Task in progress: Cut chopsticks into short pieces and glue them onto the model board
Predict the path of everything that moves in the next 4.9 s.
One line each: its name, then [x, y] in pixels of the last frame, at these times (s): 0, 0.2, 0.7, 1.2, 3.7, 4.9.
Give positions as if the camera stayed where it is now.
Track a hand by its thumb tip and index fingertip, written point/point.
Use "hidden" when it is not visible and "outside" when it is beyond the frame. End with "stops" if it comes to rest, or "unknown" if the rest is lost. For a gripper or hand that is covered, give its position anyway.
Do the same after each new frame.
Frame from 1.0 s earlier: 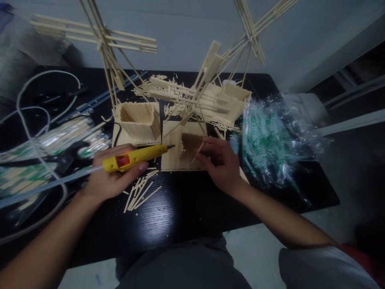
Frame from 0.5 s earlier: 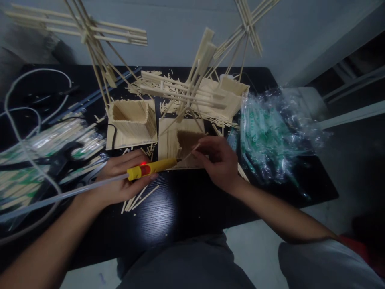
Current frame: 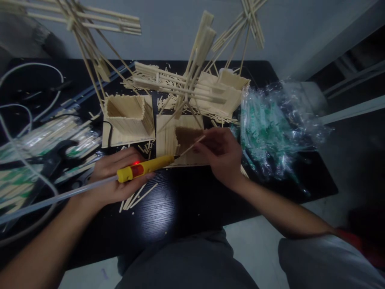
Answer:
yellow hot glue gun: [144, 168] [144, 168] [144, 167] [140, 164] [151, 168] [157, 163]
short chopstick piece: [191, 147] [192, 147] [192, 146] [185, 148] [182, 153] [181, 151]
right hand: [193, 145]/[205, 135] [193, 144]/[206, 135] [193, 144]/[205, 135] [188, 148]/[191, 142] [195, 148]/[182, 148] [197, 148]/[183, 148]

